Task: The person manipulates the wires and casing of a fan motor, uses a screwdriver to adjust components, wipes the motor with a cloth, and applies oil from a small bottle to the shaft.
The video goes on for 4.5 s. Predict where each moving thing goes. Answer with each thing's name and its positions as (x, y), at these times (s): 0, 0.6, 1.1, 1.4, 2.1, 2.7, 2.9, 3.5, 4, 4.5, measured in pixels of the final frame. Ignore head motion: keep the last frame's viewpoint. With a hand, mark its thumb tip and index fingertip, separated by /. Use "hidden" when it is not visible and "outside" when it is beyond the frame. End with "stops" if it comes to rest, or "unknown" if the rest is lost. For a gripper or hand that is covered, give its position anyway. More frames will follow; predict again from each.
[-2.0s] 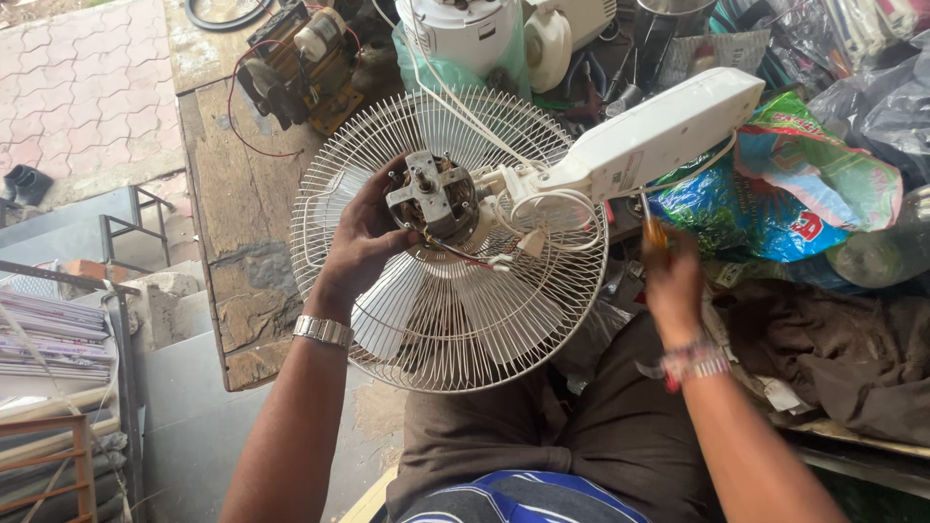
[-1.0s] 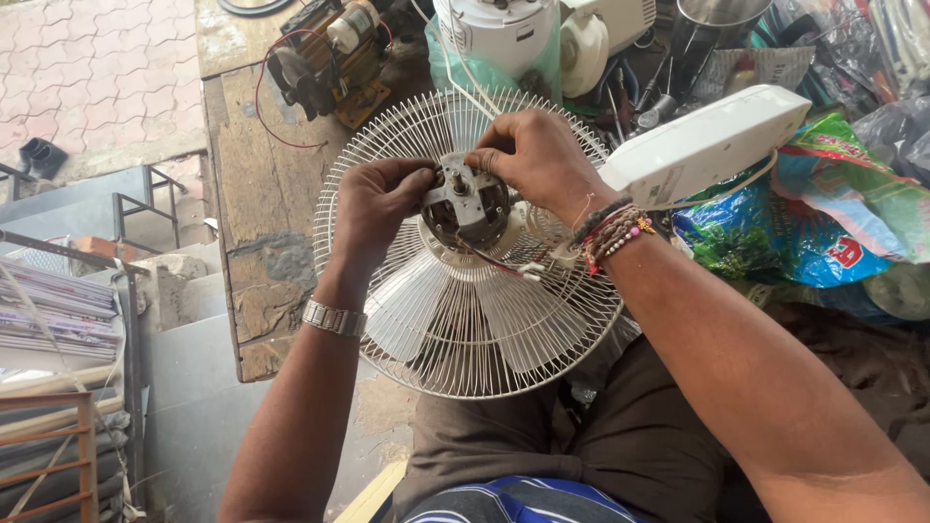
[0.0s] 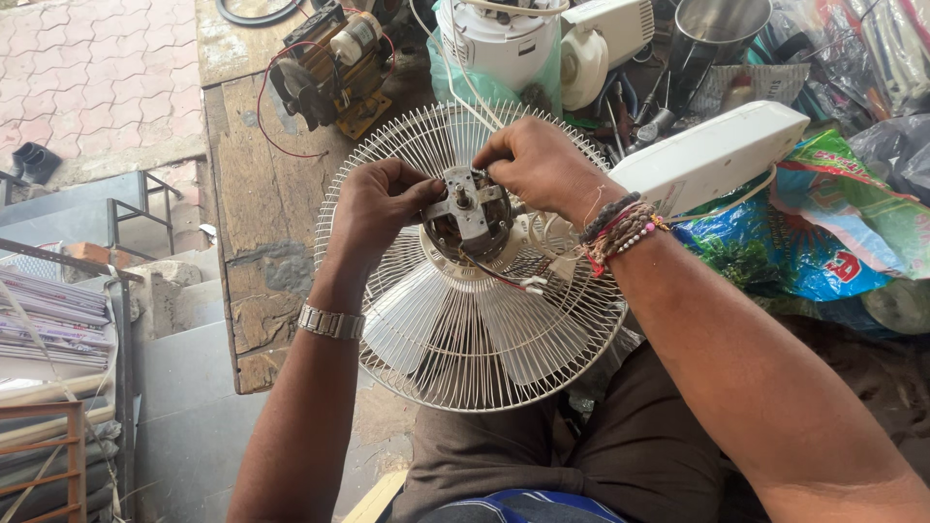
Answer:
long metal motor screw: hidden (476, 141) (424, 143) hidden hidden hidden hidden hidden hidden hidden
left hand: (433, 184)/(434, 186) (418, 163)/(423, 151) (424, 144)/(434, 120) (371, 161)/(366, 127) (397, 183)/(394, 182) (406, 223)/(414, 210) (376, 177)/(387, 186) (318, 173)/(335, 190) (296, 311)/(296, 313) (319, 234)/(311, 224)
right hand: (489, 170)/(479, 168) (477, 126)/(471, 121) (441, 129)/(441, 120) (483, 164)/(478, 153) (480, 157)/(482, 159) (490, 162)/(492, 163) (481, 126)/(486, 123) (482, 140)/(483, 134) (500, 171)/(501, 166) (502, 189)/(505, 179)

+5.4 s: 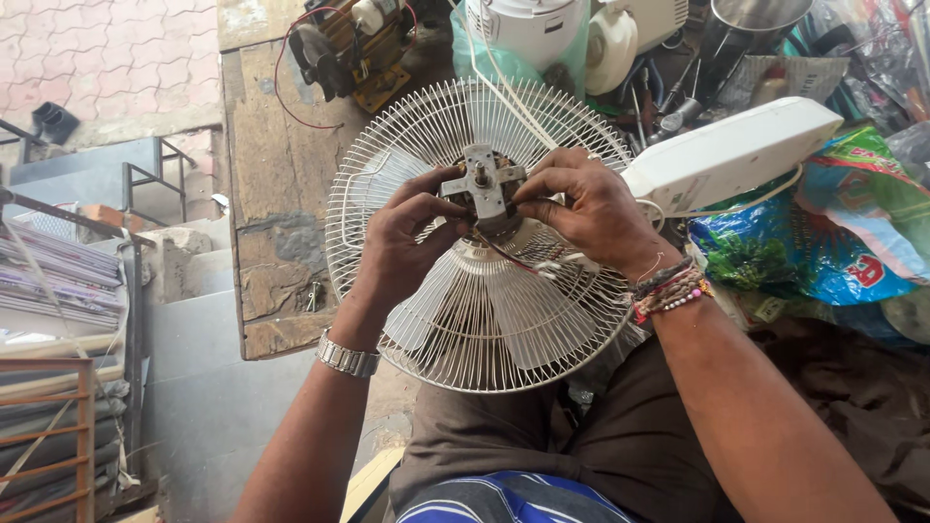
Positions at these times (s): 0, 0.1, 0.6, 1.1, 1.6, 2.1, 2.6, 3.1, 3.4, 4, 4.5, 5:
right hand: (516, 216)/(519, 200) (517, 220)/(519, 202) (553, 191)/(548, 182) (592, 146)/(590, 142) (589, 143)/(575, 128) (516, 216)/(526, 194) (517, 212)/(527, 192) (517, 215)/(521, 199) (516, 219)/(529, 201) (518, 225)/(518, 200) (520, 219)/(518, 203) (523, 226)/(518, 197)

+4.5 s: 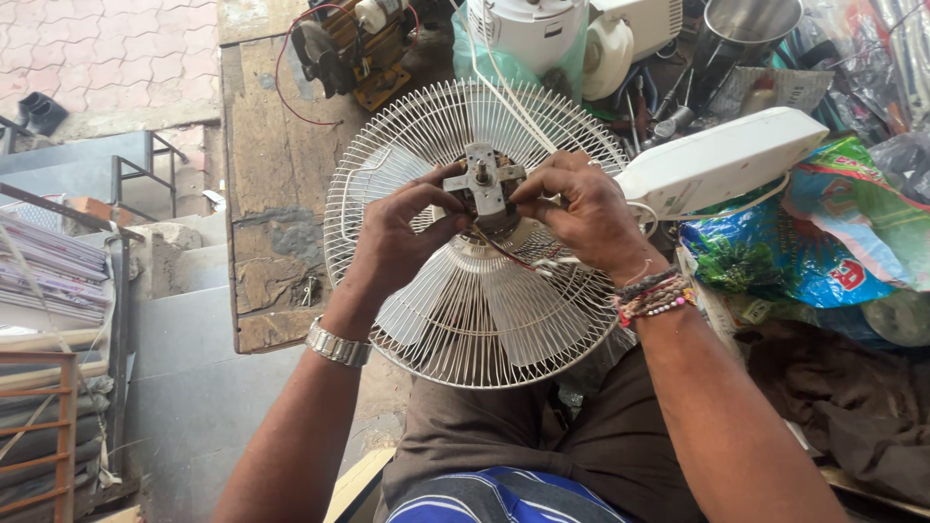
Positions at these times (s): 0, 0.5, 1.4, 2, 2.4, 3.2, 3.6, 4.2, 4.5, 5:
long metal motor screw: hidden hidden hidden hidden (501, 198) (517, 159) (429, 213) (343, 266) (308, 288) (308, 288)
left hand: (464, 225)/(461, 212) (466, 229)/(449, 205) (462, 228)/(444, 203) (466, 227)/(446, 191) (505, 210)/(492, 189) (512, 169)/(499, 183) (339, 172)/(334, 173) (306, 263)/(296, 257) (435, 225)/(431, 200) (464, 219)/(453, 209)
right hand: (518, 215)/(516, 199) (521, 222)/(517, 193) (519, 214)/(525, 185) (515, 208)/(518, 193) (504, 207)/(515, 187) (524, 168)/(523, 155) (543, 168)/(539, 140) (550, 180)/(550, 168) stops

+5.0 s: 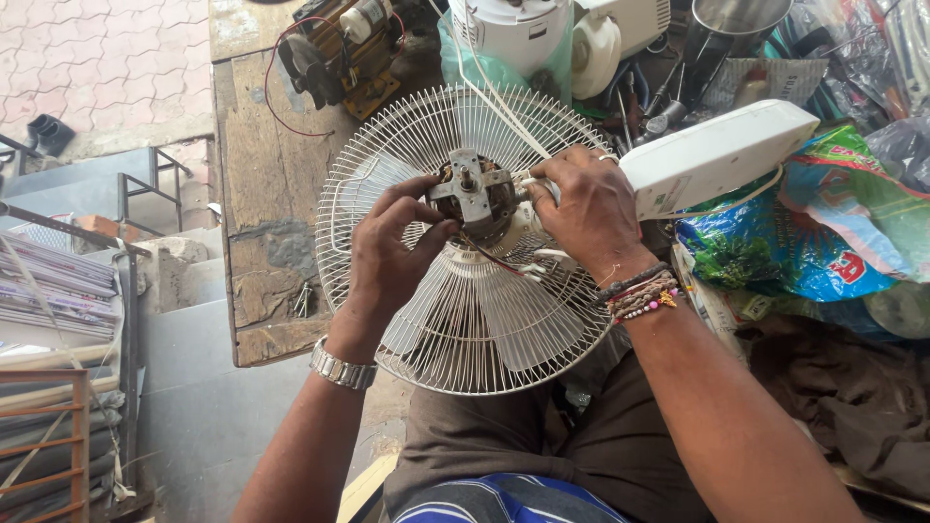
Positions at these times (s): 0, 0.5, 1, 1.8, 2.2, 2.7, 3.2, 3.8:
left hand: (452, 228)/(440, 218) (454, 235)/(449, 212) (451, 231)/(442, 218) (441, 209)/(436, 200) (313, 227)/(310, 221) (310, 259)/(310, 255) (383, 194)/(377, 169) (433, 169)/(430, 181)

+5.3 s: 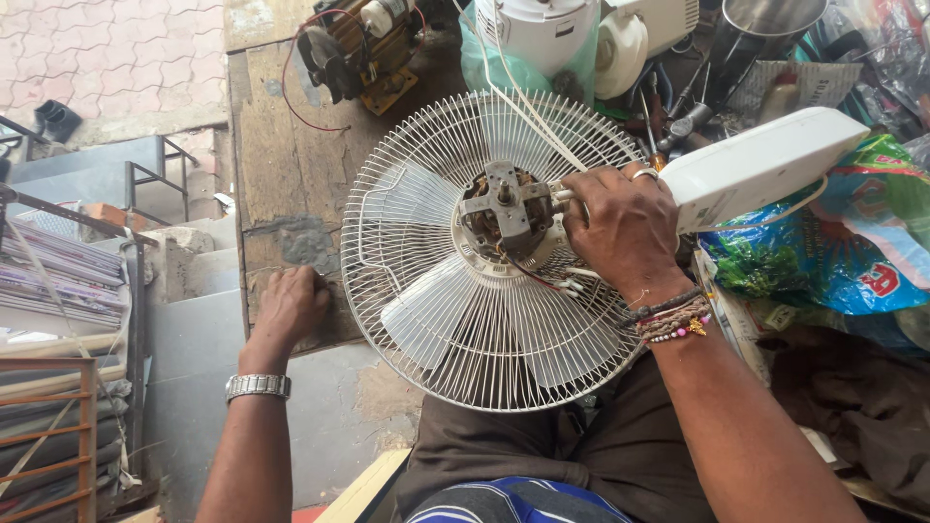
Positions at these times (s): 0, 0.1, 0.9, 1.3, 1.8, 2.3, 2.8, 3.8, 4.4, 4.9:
white power cord with plug: (744, 227) (744, 227) (654, 279) (652, 283) (679, 308) (713, 340) (681, 332) (674, 343) (719, 308) (852, 413)
left hand: (323, 292)/(313, 286) (323, 294)/(314, 286) (528, 278)/(461, 183) (532, 269)/(455, 182) (529, 269)/(455, 179) (531, 266)/(454, 177) (529, 267)/(455, 179) (620, 218)/(614, 201) (623, 216)/(620, 200) (624, 213)/(630, 189)
right hand: (572, 204)/(569, 182) (572, 205)/(569, 183) (649, 306)/(659, 292) (638, 291)/(643, 280) unknown

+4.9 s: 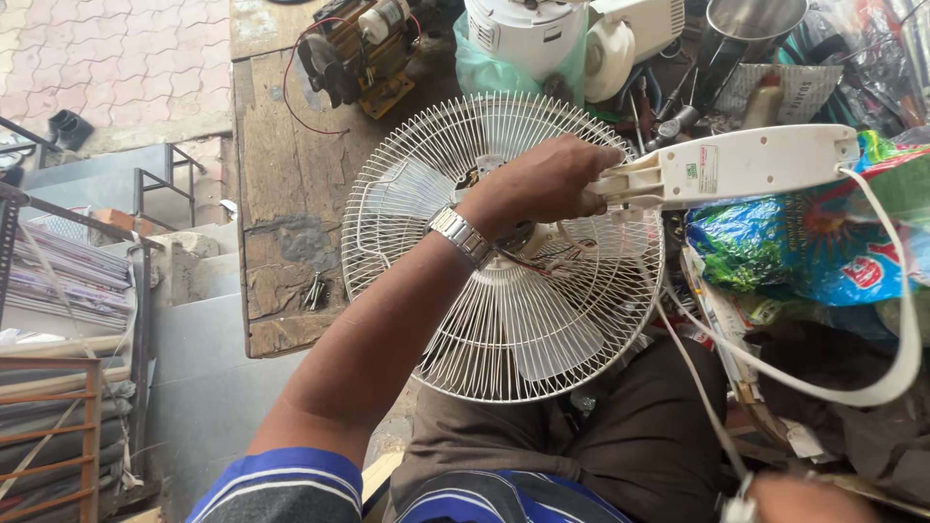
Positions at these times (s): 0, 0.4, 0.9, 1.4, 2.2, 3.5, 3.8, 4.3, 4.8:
white power cord with plug: (828, 395) (815, 432) (800, 281) stops
left hand: (610, 202)/(616, 180) (606, 180)/(624, 150) (497, 245)/(454, 175) (489, 251)/(457, 173) (492, 263)/(462, 175) (505, 250)/(451, 161) (507, 249)/(452, 161) (512, 246)/(467, 143) (520, 250)/(479, 166)
right hand: (749, 485)/(749, 456) (674, 467)/(678, 446) (554, 294)/(564, 240) (530, 300)/(546, 282) (533, 335)/(508, 300) (498, 247)/(470, 133) (496, 249)/(470, 130) (706, 273)/(724, 258) (665, 262)/(685, 236)

